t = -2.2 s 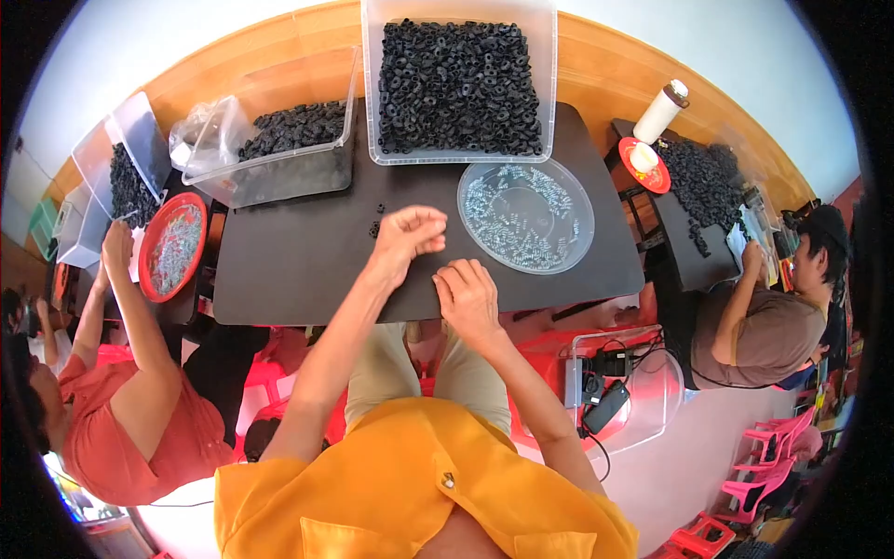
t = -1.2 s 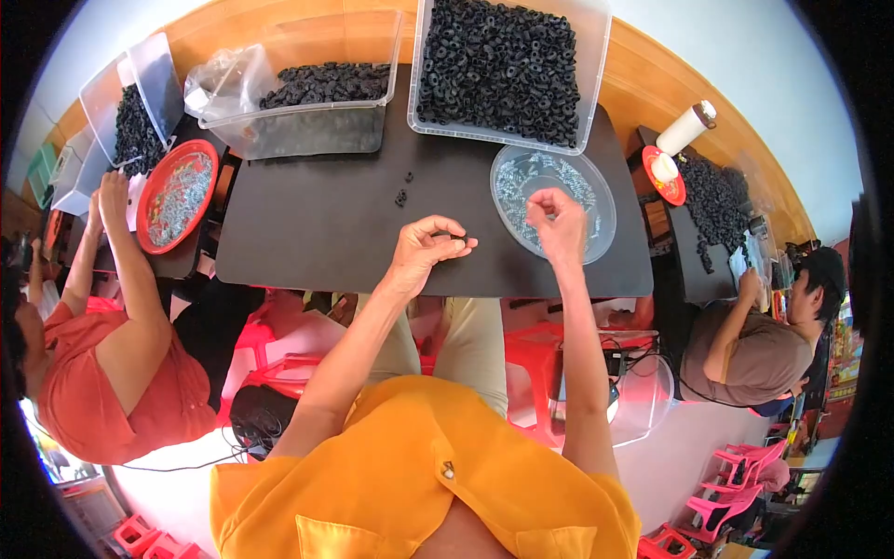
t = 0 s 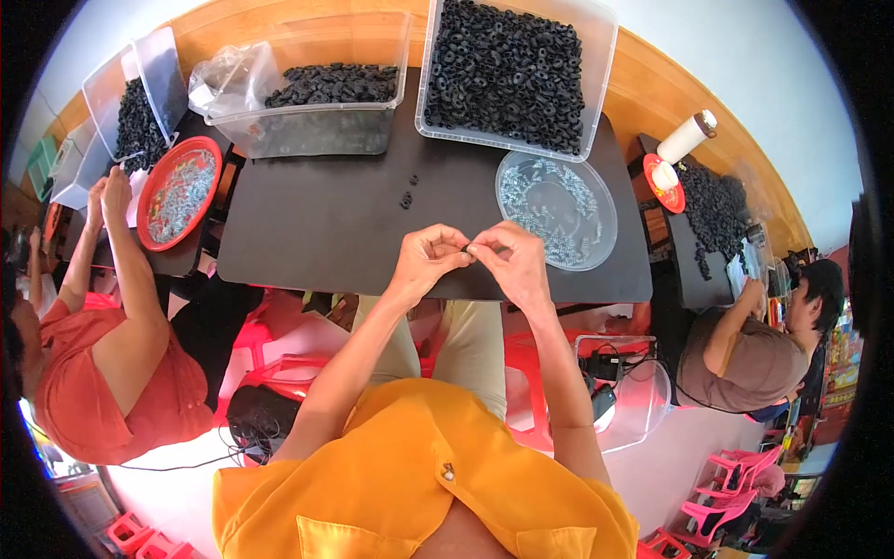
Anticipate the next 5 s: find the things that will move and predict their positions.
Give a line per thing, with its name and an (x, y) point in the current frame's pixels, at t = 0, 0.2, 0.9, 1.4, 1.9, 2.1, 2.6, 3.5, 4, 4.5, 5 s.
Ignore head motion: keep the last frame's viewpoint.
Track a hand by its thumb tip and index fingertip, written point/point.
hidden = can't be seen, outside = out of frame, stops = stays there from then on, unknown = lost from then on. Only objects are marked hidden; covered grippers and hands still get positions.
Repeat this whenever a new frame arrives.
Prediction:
black plastic ring: (465, 250) (453, 245) (449, 248) (447, 245) (453, 250) (452, 251) (457, 254) hidden hidden hidden hidden
small black plastic piece: (413, 180) (413, 180) (437, 196) (456, 209) (461, 250) (460, 251) (462, 254) hidden hidden hidden hidden
left hand: (466, 256)/(464, 242) (451, 253)/(449, 241) (447, 253)/(445, 241) (447, 248)/(446, 240) (450, 252)/(449, 243) (451, 254)/(452, 244) (455, 257)/(458, 250) (458, 245)/(455, 245) (448, 245)/(449, 241) (373, 118)/(371, 114) (439, 93)/(442, 83)
right hand: (475, 245)/(480, 241) (460, 210)/(461, 207) (416, 185)/(423, 179) (463, 210)/(457, 203) (468, 248)/(465, 241) (468, 250)/(465, 243) (475, 254)/(473, 249) (461, 260)/(458, 239) (457, 256)/(452, 241) (468, 258)/(482, 239) (464, 259)/(471, 251)

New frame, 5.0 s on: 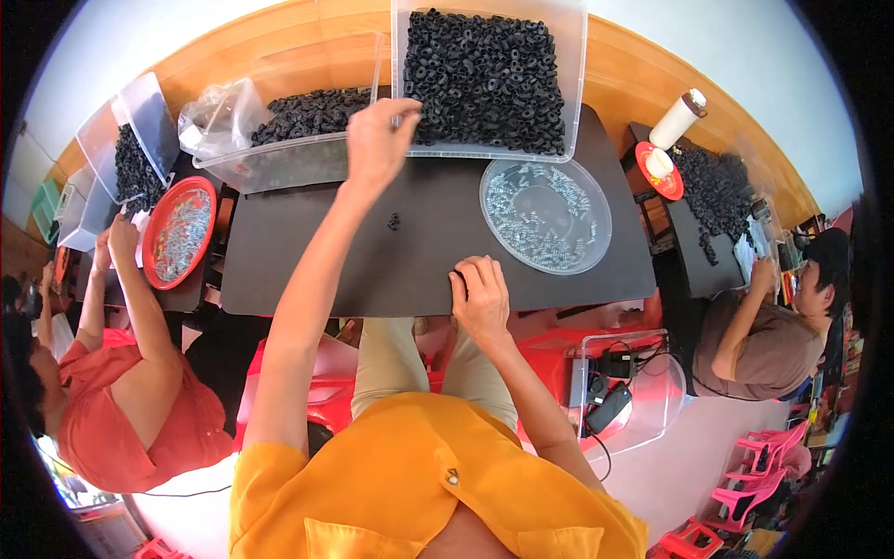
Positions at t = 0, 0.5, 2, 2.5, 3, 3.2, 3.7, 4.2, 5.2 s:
small black plastic piece: (395, 217) (395, 217) (395, 217) (395, 217) (395, 217) (409, 219) (448, 225) (457, 264) (456, 278)
black plastic ring: hidden hidden (452, 251) (447, 256) (434, 271) (433, 272) (440, 262) (454, 267) (452, 280)
left hand: (408, 113)/(411, 103) (448, 122)/(448, 118) (451, 256)/(447, 248) (453, 259)/(449, 251) (437, 277)/(432, 269) (436, 278)/(430, 269) (438, 270)/(435, 258) (453, 272)/(448, 265) (454, 284)/(453, 276)
right hand: (455, 275)/(460, 266) (453, 276)/(457, 272) (473, 244)/(471, 237) (456, 255)/(460, 249) (407, 217)/(397, 210) (406, 221)/(400, 214) (451, 230)/(448, 220) (466, 263)/(460, 254) (468, 273)/(467, 271)

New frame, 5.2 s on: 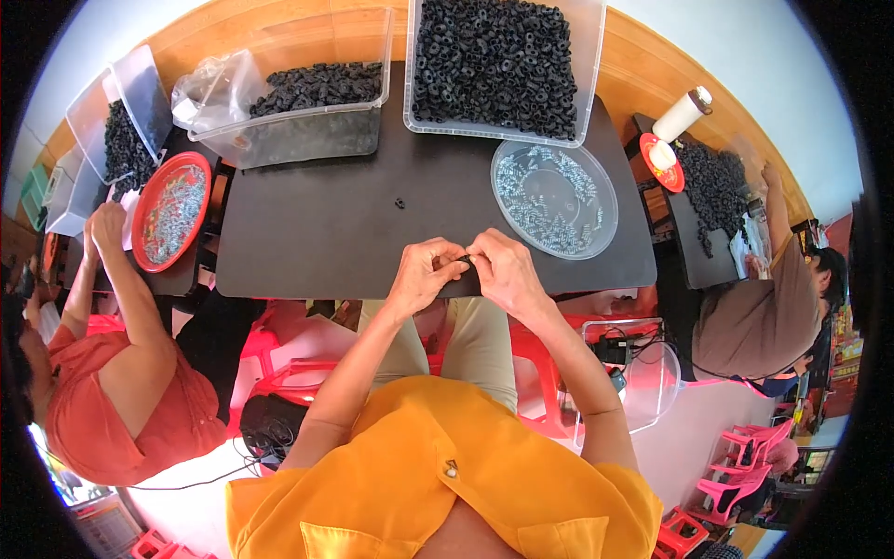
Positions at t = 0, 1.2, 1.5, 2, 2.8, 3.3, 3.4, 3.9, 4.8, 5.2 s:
left hand: (463, 264)/(462, 256) (464, 254)/(461, 251) (453, 251)/(453, 250) (446, 234)/(445, 229) (487, 68)/(494, 56) (488, 91)/(487, 86) (489, 95)/(484, 89) (445, 215)/(449, 216) (438, 228)/(442, 226) (443, 229)/(445, 227)
right hand: (479, 253)/(478, 252) (474, 263)/(466, 244) (468, 261)/(459, 241) (455, 255)/(459, 222) (464, 262)/(469, 250) (465, 262)/(468, 254) (466, 263)/(468, 255) (469, 255)/(469, 249) (545, 198)/(549, 195) (555, 186)/(556, 184)

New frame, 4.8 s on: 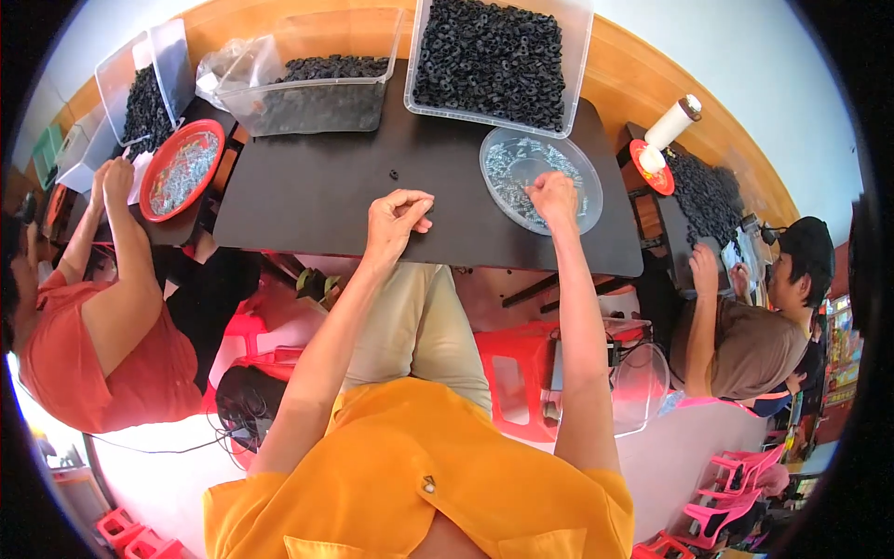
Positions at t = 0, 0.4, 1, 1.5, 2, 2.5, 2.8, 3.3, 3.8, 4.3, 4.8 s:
small black plastic piece: (394, 175) (394, 175) (394, 175) (394, 175) (394, 175) (394, 175) (411, 183) (443, 204) (441, 208) stops
black plastic ring: hidden hidden (435, 224) (443, 223) (411, 221) (379, 220) (398, 211) (434, 213) (435, 216) stops
small metal pin: hidden hidden (477, 211) (448, 216) hidden hidden hidden hidden hidden hidden hidden
left hand: (427, 200)/(431, 199) (431, 202)/(434, 201) (438, 231)/(435, 217) (442, 230)/(444, 213) (444, 231)/(438, 221) (381, 225)/(375, 215) (400, 215)/(396, 205) (434, 217)/(432, 207) (434, 222)/(435, 213) (435, 226)/(435, 218) (437, 227)/(438, 220)
right hand: (533, 188)/(537, 186) (543, 177)/(544, 177) (488, 211)/(485, 206) (456, 214)/(456, 208) (445, 222)/(453, 217) (398, 180)/(400, 175) (412, 192)/(411, 179) (450, 204)/(445, 197) (448, 212)/(449, 206) (449, 212)/(452, 208) (452, 217)/(453, 214)

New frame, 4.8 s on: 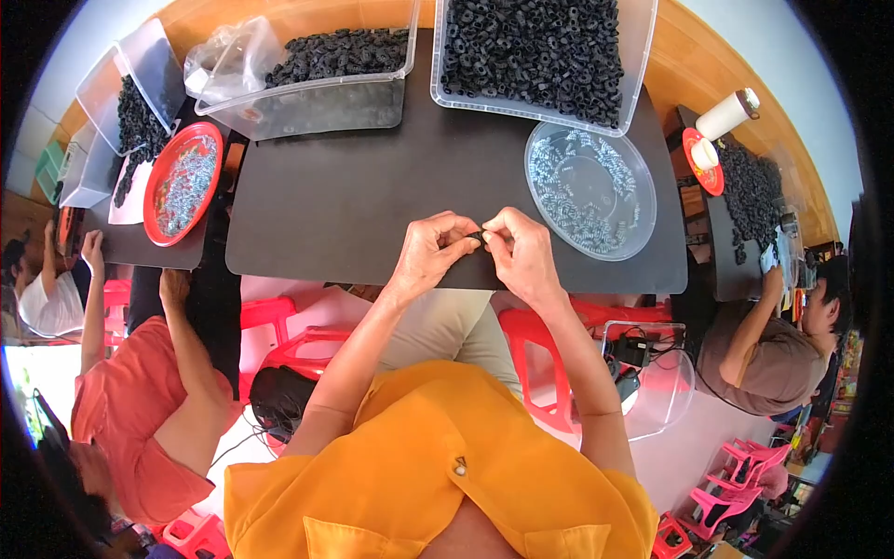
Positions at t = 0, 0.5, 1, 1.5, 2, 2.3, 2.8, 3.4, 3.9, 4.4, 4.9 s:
black plastic ring: (474, 236) (470, 234) (469, 230) (467, 223) (468, 222) (472, 221) (465, 225) (356, 151) (447, 199) (461, 224) (460, 234)
left hand: (473, 243)/(474, 233) (471, 240)/(470, 229) (465, 229)/(462, 223) (463, 224)/(466, 219) (465, 225)/(465, 220) (465, 228)/(472, 233) (463, 228)/(466, 241) (366, 162)/(387, 159) (438, 204)/(454, 205) (456, 229)/(457, 242) (461, 240)/(459, 252)
right hand: (489, 231)/(492, 229) (484, 235)/(488, 230) (472, 237)/(474, 217) (467, 230)/(471, 212) (468, 234)/(474, 207) (470, 233)/(476, 210) (463, 238)/(469, 219) (462, 238)/(479, 195) (463, 240)/(479, 202) (455, 243)/(469, 207) (456, 249)/(468, 228)

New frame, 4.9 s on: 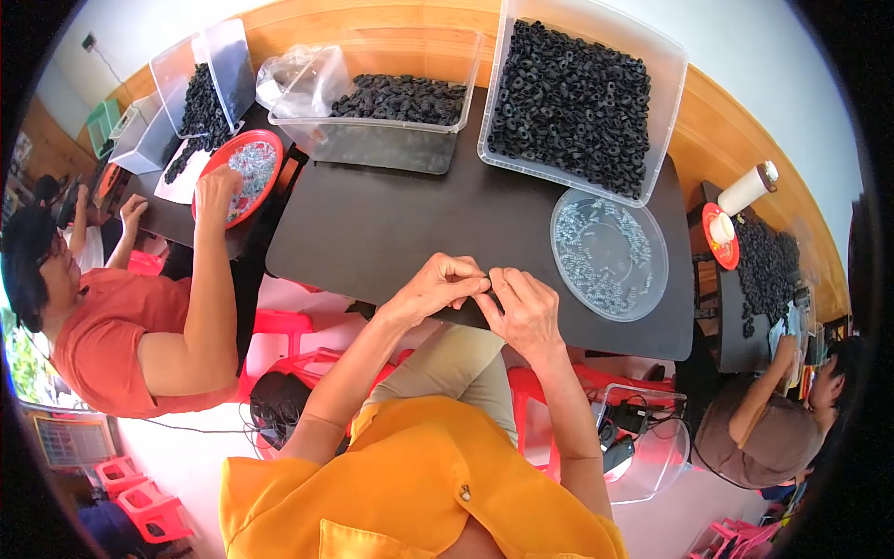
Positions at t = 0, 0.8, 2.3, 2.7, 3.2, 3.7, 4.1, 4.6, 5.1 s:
black plastic ring: hidden hidden hidden (504, 247) (497, 271) (496, 284) (495, 283) stops
small black plastic piece: hidden hidden hidden (519, 234) (519, 234) (519, 234) (519, 234) (511, 245) (503, 256)
left hand: (487, 284)/(484, 294) (447, 121)/(448, 103) (510, 251)/(519, 233) (509, 256)/(511, 234) (496, 276)/(505, 267) (494, 289)/(502, 277) (492, 287)/(497, 279) (490, 282)/(493, 275) (488, 280)/(493, 272)
right hand: (482, 291)/(495, 273) (491, 292)/(499, 279) (541, 286)/(544, 284) (594, 238)/(595, 233) (554, 263)/(556, 259) (510, 285)/(513, 280) (506, 287)/(511, 282) (523, 238)/(524, 233) (511, 248)/(509, 237)

